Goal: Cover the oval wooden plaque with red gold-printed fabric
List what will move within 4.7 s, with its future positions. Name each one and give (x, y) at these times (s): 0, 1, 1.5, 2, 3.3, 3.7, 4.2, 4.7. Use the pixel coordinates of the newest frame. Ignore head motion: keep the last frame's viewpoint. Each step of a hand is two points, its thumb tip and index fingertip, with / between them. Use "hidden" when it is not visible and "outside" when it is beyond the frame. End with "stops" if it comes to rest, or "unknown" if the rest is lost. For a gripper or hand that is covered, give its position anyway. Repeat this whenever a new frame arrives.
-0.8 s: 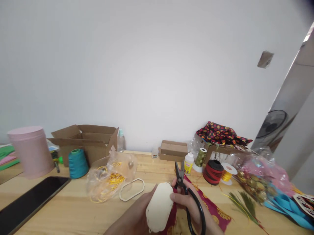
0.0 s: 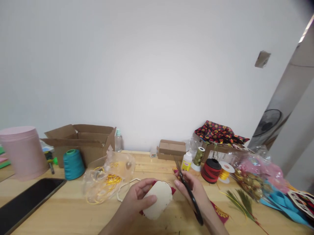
oval wooden plaque: (158, 200) (168, 207) (170, 183) (153, 187) (155, 194) (155, 196) (156, 198) (157, 198)
red gold-printed fabric piece: (160, 198) (169, 211) (168, 188) (153, 192) (153, 196) (154, 192) (155, 195) (155, 195)
black scissors: (188, 191) (187, 199) stops
left hand: (158, 197)/(158, 183) (161, 202)/(161, 196) (169, 211)/(173, 192) (151, 177)/(155, 176) (157, 186)/(155, 177) (158, 189)/(157, 177) (158, 190)/(157, 177) (158, 187)/(157, 179)
right hand: (174, 183)/(174, 177) (173, 197)/(176, 195) (176, 179)/(179, 181) (167, 183)/(163, 191) (163, 188)/(162, 192) (160, 192)/(161, 192) (166, 186)/(163, 189) (163, 189)/(163, 189)

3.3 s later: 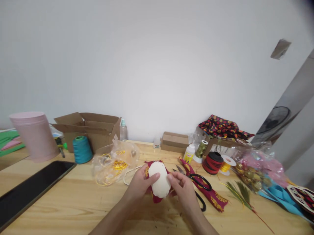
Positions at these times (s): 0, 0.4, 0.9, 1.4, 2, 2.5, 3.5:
left hand: (161, 172)/(160, 165) (163, 175)/(161, 165) (163, 176)/(161, 165) (162, 173)/(162, 166) (164, 181)/(167, 172) (164, 179)/(167, 173) (165, 181)/(164, 170)
right hand: (167, 175)/(166, 178) (165, 178)/(165, 178) (170, 173)/(167, 176) (167, 175)/(167, 176) (168, 174)/(168, 177) (167, 175)/(167, 177) (193, 196)/(187, 183)

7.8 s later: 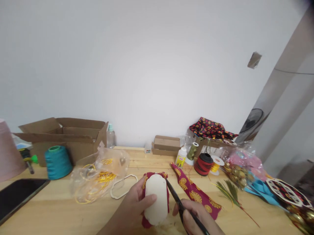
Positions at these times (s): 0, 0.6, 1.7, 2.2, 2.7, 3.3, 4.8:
oval wooden plaque: (156, 199) (161, 212) (164, 225) (166, 228) (166, 230) (167, 231) (167, 234)
red gold-printed fabric piece: (155, 198) (159, 209) (164, 218) (165, 220) (166, 219) (167, 222) (166, 226)
black scissors: hidden hidden (206, 227) (205, 232) (203, 232) (201, 233) (197, 227)
left hand: (159, 194)/(159, 180) (165, 208)/(168, 189) (165, 226)/(172, 208) (166, 234)/(175, 212) outside/(175, 228) outside/(179, 223) outside/(180, 232)

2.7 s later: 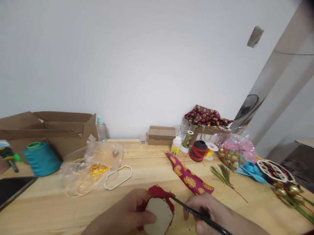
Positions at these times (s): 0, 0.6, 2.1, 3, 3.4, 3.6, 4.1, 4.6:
oval wooden plaque: (158, 216) (159, 217) (158, 220) (151, 203) (151, 203) (153, 209) (153, 205) (154, 178)
red gold-printed fabric piece: (158, 206) (159, 209) (158, 213) (148, 201) (148, 202) (150, 206) (150, 199) (154, 180)
black scissors: (195, 214) (193, 215) (189, 210) (194, 184) (199, 171) (187, 177) (170, 189) (176, 180)
left hand: (156, 225)/(167, 213) (158, 223)/(171, 208) (158, 234)/(172, 216) (154, 203)/(158, 187) (153, 204)/(156, 177) (154, 211)/(159, 177) (151, 208)/(159, 182) (146, 186)/(154, 167)

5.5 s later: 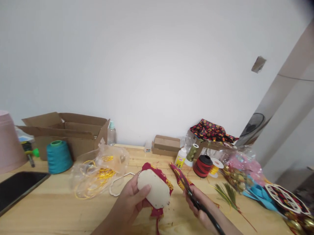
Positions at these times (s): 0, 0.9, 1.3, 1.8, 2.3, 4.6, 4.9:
oval wooden plaque: (154, 189) (155, 191) (155, 192) (156, 193) (157, 196) (160, 219) (153, 190)
red gold-printed fabric piece: (156, 188) (157, 189) (157, 190) (157, 190) (158, 192) (161, 214) (154, 191)
black scissors: hidden (189, 209) (189, 209) (190, 205) (185, 207) (195, 204) (206, 209)
thin red fabric offcut: hidden hidden hidden hidden hidden (167, 189) (169, 200)
left hand: (154, 185)/(154, 174) (155, 185)/(157, 175) (156, 187)/(157, 177) (156, 187)/(157, 179) (157, 191)/(159, 183) (163, 220)/(169, 211) (154, 185)/(156, 178)

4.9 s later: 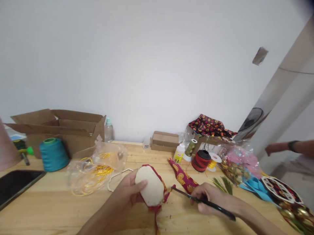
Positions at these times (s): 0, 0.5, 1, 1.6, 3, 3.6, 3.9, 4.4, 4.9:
oval wooden plaque: (150, 185) (142, 175) (143, 180) (147, 185) (152, 188) (159, 190) (150, 206) stops
red gold-printed fabric piece: (151, 187) (144, 175) (144, 179) (147, 186) (143, 186) (133, 180) (134, 188) (145, 190) (143, 192)
black scissors: (203, 202) (205, 191) (199, 187) stops
thin red fabric offcut: (167, 195) (162, 205) (158, 210) hidden (189, 210) (189, 210) (189, 210) (189, 210) hidden
left hand: (151, 181)/(154, 174) (144, 172)/(145, 163) (147, 174)/(146, 168) (149, 180)/(150, 173) (146, 180)/(150, 190) (133, 168)/(138, 170) (135, 171)/(142, 174) (147, 183)/(153, 183) (142, 178)/(150, 181)
right hand: (197, 208)/(194, 207) (195, 199)/(197, 191) (161, 232)/(155, 192) (163, 200)/(159, 179) (147, 200)/(153, 170) (158, 181)/(158, 174) (153, 180)/(151, 176) (150, 185)/(148, 174) (149, 179)/(150, 183)

